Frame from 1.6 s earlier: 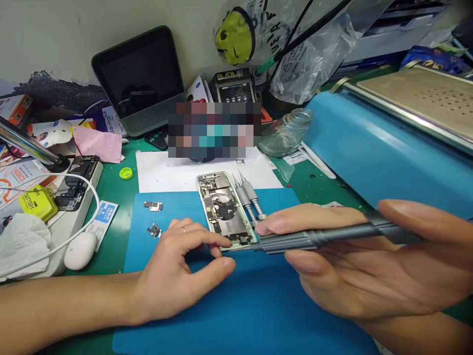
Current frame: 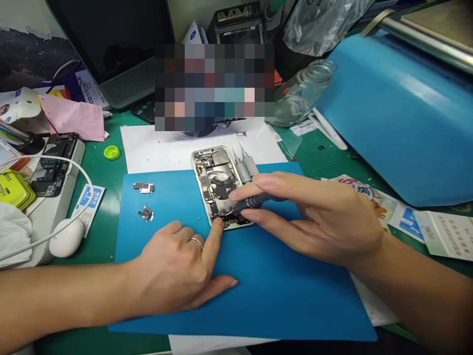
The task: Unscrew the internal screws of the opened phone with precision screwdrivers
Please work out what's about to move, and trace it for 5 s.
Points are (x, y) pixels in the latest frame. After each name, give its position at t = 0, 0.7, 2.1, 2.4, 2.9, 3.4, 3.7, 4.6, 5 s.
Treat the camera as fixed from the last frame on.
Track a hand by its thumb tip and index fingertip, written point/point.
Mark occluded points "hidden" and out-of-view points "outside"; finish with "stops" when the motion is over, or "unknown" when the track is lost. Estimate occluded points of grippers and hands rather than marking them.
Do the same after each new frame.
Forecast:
dark gray precision screwdriver: (250, 203) (246, 208) (242, 211) (239, 212) (235, 213) (231, 214) (236, 214) (238, 210) (268, 194)
right hand: (246, 210)/(257, 178) (251, 213)/(230, 199) (249, 215)/(231, 206) (253, 216)/(232, 214) (250, 216)/(233, 210) (242, 220)/(224, 211) (242, 225)/(230, 210) (244, 218)/(227, 211) (253, 203)/(277, 163)

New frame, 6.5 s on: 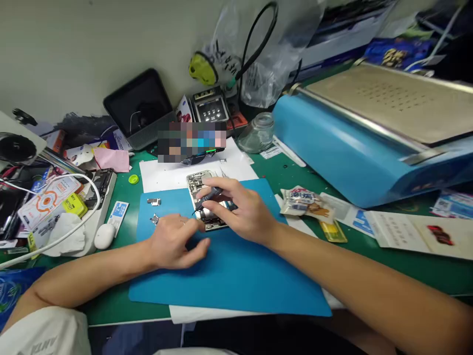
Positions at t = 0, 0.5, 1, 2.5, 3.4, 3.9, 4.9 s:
dark gray precision screwdriver: (209, 196) (208, 204) (206, 207) (210, 204) (219, 212) (215, 206) (215, 208)
left hand: (209, 243)/(204, 238) (189, 226)/(188, 221) (192, 230)/(191, 228) (191, 222)/(193, 228) (197, 226)/(197, 231) (204, 233)/(204, 227) (201, 230)/(200, 232)
right hand: (204, 206)/(200, 187) (207, 207)/(205, 188) (206, 213)/(203, 192) (208, 213)/(205, 192) (213, 217)/(202, 211) (212, 214)/(207, 196) (212, 216)/(205, 196)

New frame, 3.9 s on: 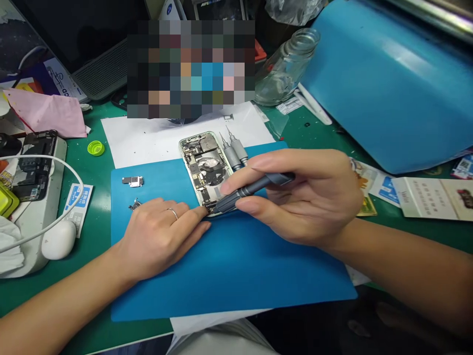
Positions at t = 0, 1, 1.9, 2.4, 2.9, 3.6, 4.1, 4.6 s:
dark gray precision screwdriver: (251, 188) (251, 191) (255, 193) (250, 193) (244, 192) (243, 186) (235, 189) (228, 192)
left hand: (208, 224)/(205, 214) (204, 219)/(199, 220) (208, 220)/(198, 222) (209, 220)/(198, 224) (208, 219)/(196, 224) (210, 221)/(195, 214) (208, 226)/(207, 214) (214, 231)/(208, 211)

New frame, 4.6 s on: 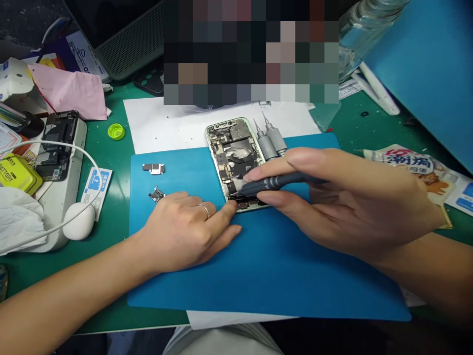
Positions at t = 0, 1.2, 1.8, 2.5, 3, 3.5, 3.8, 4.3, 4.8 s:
dark gray precision screwdriver: (273, 183) (262, 185) (257, 187) (259, 191) (323, 103) (291, 149) stops
silver and blue blister pack: hidden (438, 150) (438, 150) (438, 150) (438, 150) (438, 150) (469, 157) outside outside
left hand: (240, 226)/(233, 204) (240, 224)/(232, 206) (239, 224)/(232, 208) (238, 226)/(230, 210) (234, 230)/(229, 207) (230, 228)/(227, 205) (230, 225)/(229, 205) (238, 236)/(238, 216) outside/(308, 321)
right hand: (259, 192)/(292, 153) (271, 192)/(246, 177) (260, 192)/(246, 171) (266, 192)/(260, 197) (329, 107)/(335, 126) (325, 157)/(302, 141) outside/(463, 145) unknown

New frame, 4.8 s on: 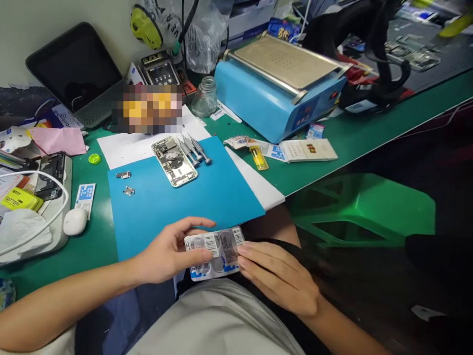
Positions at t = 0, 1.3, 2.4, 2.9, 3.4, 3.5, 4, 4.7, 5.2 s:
silver and blue blister pack: (217, 252) (210, 253) (210, 247) (209, 246) (210, 238) (213, 230) (328, 161) (311, 143) (310, 148)
left hand: (219, 255)/(216, 229) (212, 242)/(209, 253) (210, 233)/(208, 240) (209, 232)/(209, 239) (201, 230)/(211, 231) (199, 227)/(209, 224) (207, 240)/(215, 236) (211, 245)/(216, 250) (202, 254)/(207, 264)
right hand: (249, 267)/(236, 259) (211, 239)/(198, 220) (206, 220)/(198, 213) (214, 227)/(206, 231) (257, 257)/(238, 234) (235, 234)/(232, 205) (344, 169)/(347, 166) (323, 163)/(322, 159) (300, 172)/(290, 170)

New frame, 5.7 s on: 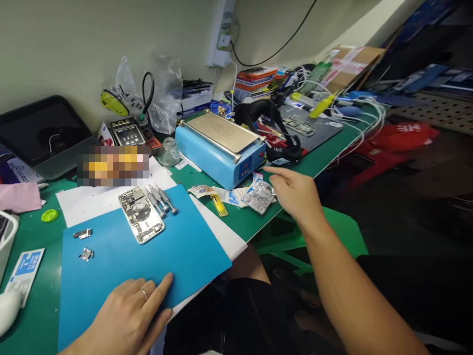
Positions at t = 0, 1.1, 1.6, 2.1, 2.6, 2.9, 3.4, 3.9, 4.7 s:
left hand: (169, 306)/(176, 275) (171, 310)/(177, 277) (171, 309)/(176, 279) (174, 311)/(176, 280) (178, 317)/(176, 282) (179, 318)/(178, 282) (173, 310)/(176, 281) stops

